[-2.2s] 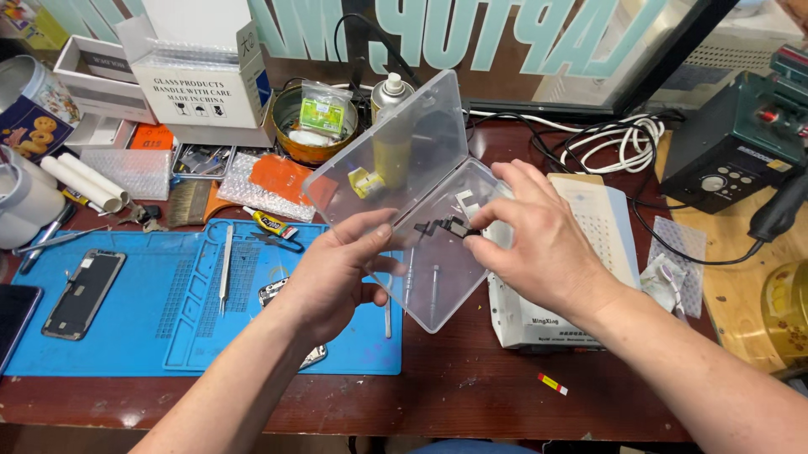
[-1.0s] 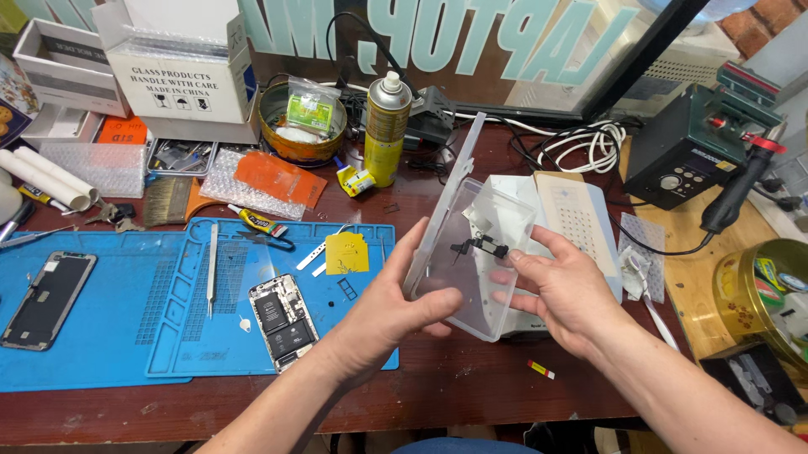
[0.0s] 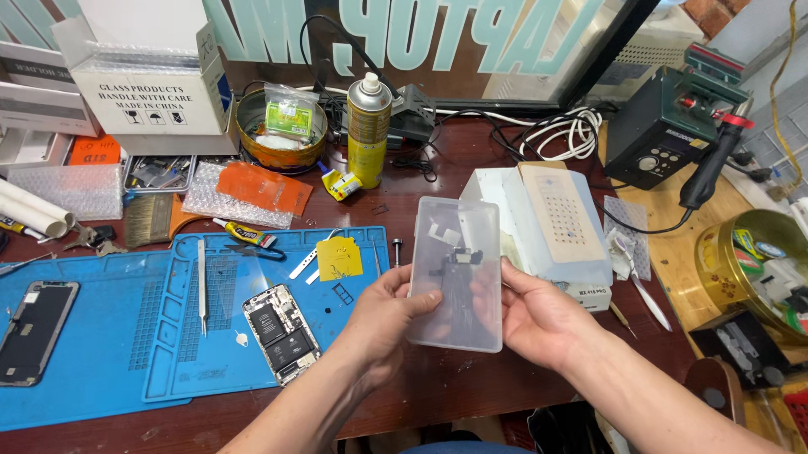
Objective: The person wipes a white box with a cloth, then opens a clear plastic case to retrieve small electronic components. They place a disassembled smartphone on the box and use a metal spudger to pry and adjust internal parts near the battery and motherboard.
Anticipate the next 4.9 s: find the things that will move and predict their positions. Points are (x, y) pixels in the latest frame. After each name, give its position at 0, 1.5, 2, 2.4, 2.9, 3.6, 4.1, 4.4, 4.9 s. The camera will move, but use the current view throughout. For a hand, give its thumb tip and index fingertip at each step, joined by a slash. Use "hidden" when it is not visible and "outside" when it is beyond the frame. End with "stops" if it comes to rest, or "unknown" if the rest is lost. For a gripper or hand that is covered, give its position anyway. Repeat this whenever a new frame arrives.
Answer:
clear plastic case: (456, 274) (188, 289) (110, 251) (133, 246) (122, 246) stops
disassembled smartphone with exposed battery: (283, 334) (283, 334) (283, 334) (283, 334) (283, 334) (286, 333) (287, 324) (331, 245) (471, 229)
shiny thin metal pry card: (252, 275) (252, 275) (252, 275) (252, 275) (252, 275) (252, 275) (307, 237) (340, 214) (403, 170)
left hand: (439, 295)/(435, 271) (171, 324)/(171, 300) (82, 265)/(81, 265) (109, 258)/(92, 253) (188, 298)/(191, 298) (264, 337)/(270, 343) (282, 327)/(284, 324) (316, 263)/(321, 257) (387, 164)/(406, 184)
right hand: (504, 260)/(484, 264) (347, 269)/(335, 282) (350, 275)/(342, 284) (373, 295)/(364, 302) (327, 316)/(330, 321) (311, 327)/(319, 324) (318, 318)/(319, 317) (368, 253)/(346, 254) (505, 232)/(479, 230)

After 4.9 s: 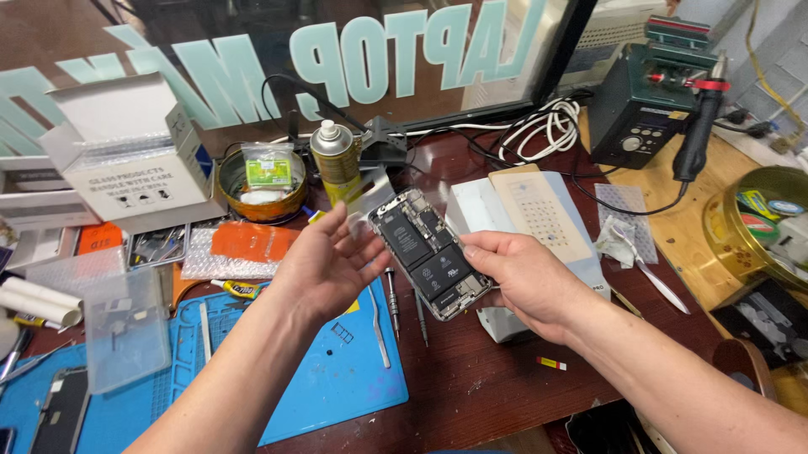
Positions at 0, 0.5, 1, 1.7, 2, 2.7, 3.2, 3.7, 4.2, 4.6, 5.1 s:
disassembled smartphone with exposed battery: (429, 253) (552, 198) (623, 175) (682, 155) (636, 143) (544, 210) stops
translucent perforated silicone mat: (542, 217) (542, 217) (542, 217) (553, 164) (535, 207) (541, 211) (542, 220) stops
shiny thin metal pry card: (369, 202) (296, 285) (332, 316) stops
left hand: (342, 204)/(366, 219) (305, 295)/(293, 284) (508, 237)/(485, 255) (535, 150)/(544, 147) (521, 218)/(513, 231) (530, 226)/(524, 237) (498, 221)/(491, 242) (541, 158)/(546, 169) (519, 207)/(520, 213) (289, 305)/(285, 306) (230, 306)/(224, 322)
right hand: (466, 248)/(443, 250) (581, 214)/(564, 209) (653, 187)/(636, 183) (713, 165)/(693, 162) (668, 154)/(647, 151) (573, 175)/(568, 173) (550, 173)/(550, 169) (575, 152)/(577, 125) (546, 201)/(537, 168) (472, 227)/(463, 210) (493, 220)/(488, 211)

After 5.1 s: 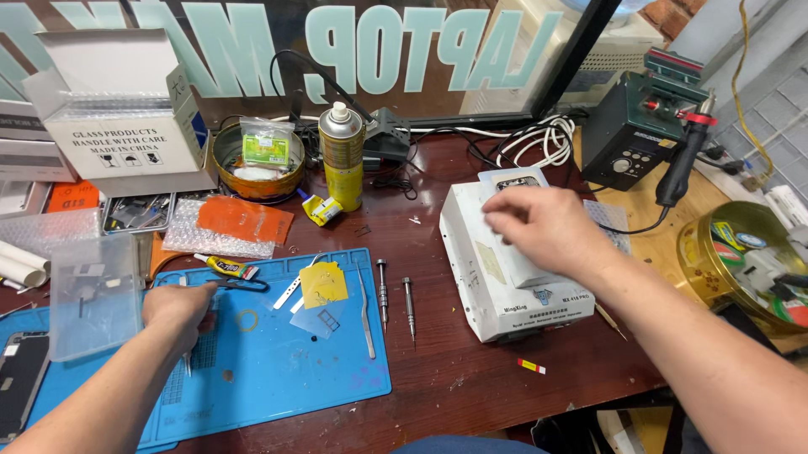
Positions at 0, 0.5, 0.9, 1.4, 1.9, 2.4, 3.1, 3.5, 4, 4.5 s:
metal pry strip with holes: (289, 291) (289, 291) (289, 291) (289, 291) (289, 291) (289, 291) (282, 277) (391, 246) (381, 270) (400, 268)
left hand: (214, 286)/(205, 303) (328, 246)/(322, 248) (397, 264)/(384, 278) (401, 316)/(392, 318) (327, 311)/(323, 316) (283, 310)/(267, 303) (283, 311)/(280, 308) (397, 282)/(394, 282) (376, 262)/(376, 265) (390, 266)/(385, 273)
right hand: (491, 220)/(486, 210) (626, 212)/(626, 219) (621, 260)/(621, 263) (620, 205)/(613, 197) (603, 182)/(591, 171) (510, 206)/(500, 199) (445, 254)/(434, 249) (393, 243)/(380, 240) (394, 282)/(389, 292) (410, 270)/(420, 292)

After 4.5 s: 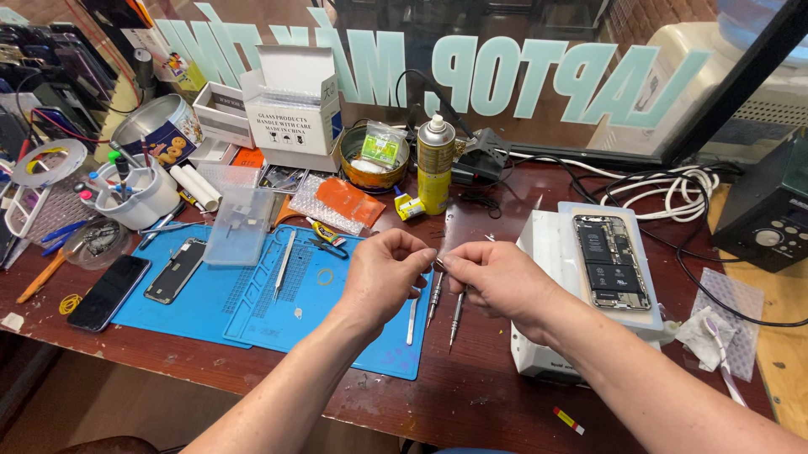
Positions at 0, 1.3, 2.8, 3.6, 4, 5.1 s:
clear plastic case: (240, 227) (240, 227) (240, 227) (240, 227) (240, 227) (261, 230)
metal pry strip with holes: (442, 259) (217, 225) (106, 203) (136, 206) (165, 229) (281, 296)
left hand: (432, 253)/(428, 259) (202, 220)/(205, 224) (79, 193)/(88, 201) (114, 201)/(131, 206) (153, 227)/(167, 232) (255, 241)/(229, 218)
right hand: (447, 261)/(450, 283) (206, 223)/(205, 239) (89, 197)/(107, 211) (109, 208)/(122, 209) (134, 230)/(149, 231) (267, 303)/(279, 307)

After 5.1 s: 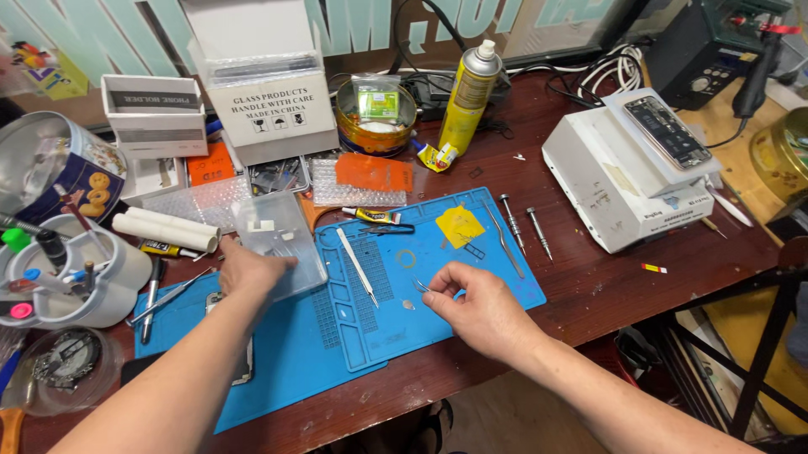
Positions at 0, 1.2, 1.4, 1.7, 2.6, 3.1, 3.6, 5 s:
clear plastic case: (280, 245) (297, 250) (303, 247) (295, 247) stops
metal pry strip with holes: (423, 288) (455, 272) (452, 259) (449, 235) (633, 193) (636, 181) (671, 121) (700, 140)
left hand: (292, 259)/(237, 247) (267, 261)/(258, 260) (312, 230)/(306, 229) (435, 228)/(441, 240) (651, 185)/(650, 196) (630, 147)/(632, 153) (680, 101)/(674, 113) (632, 163)/(613, 156)
right hand: (428, 299)/(435, 297) (456, 279)/(462, 283) (449, 269)/(455, 268) (447, 251)/(451, 239) (658, 205)/(655, 205) (670, 175)/(659, 176) (709, 123)/(697, 116) (732, 142)/(716, 138)

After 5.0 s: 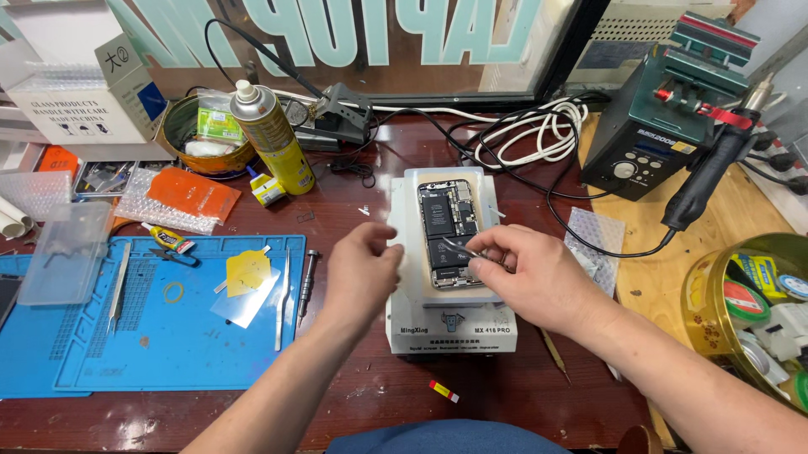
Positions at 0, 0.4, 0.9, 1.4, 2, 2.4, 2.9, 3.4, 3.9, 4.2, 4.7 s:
disassembled smartphone with exposed battery: (451, 233) (451, 233) (451, 233) (451, 233) (451, 233) (451, 233) (451, 233) (451, 233) (447, 236) (454, 231) (466, 214)
metal pry strip with holes: (465, 250) (433, 223) (367, 331) (350, 321) stops
flat metal spudger: (240, 271) (240, 271) (240, 271) (243, 270) (218, 230) (485, 161) (530, 198) (496, 201) (501, 207) (492, 214) (560, 153)
left hand: (396, 255)/(391, 239) (288, 315)/(277, 313) (273, 323)/(268, 325) (222, 291)/(220, 284) (210, 261)/(210, 255) (389, 233)/(377, 213) (434, 251)/(420, 210) (432, 257)/(417, 215) (420, 223)/(418, 226) (437, 217)/(438, 228) (440, 206)/(442, 211)
right hand: (475, 267)/(473, 254) (425, 220)/(425, 216) (354, 303)/(357, 301) (323, 282)/(335, 278) (265, 242)/(285, 246) (454, 158)/(450, 170) (512, 190)/(496, 207) (483, 191)/(461, 219) (496, 226)/(481, 224) (486, 235)/(473, 226) (532, 166)/(521, 173)

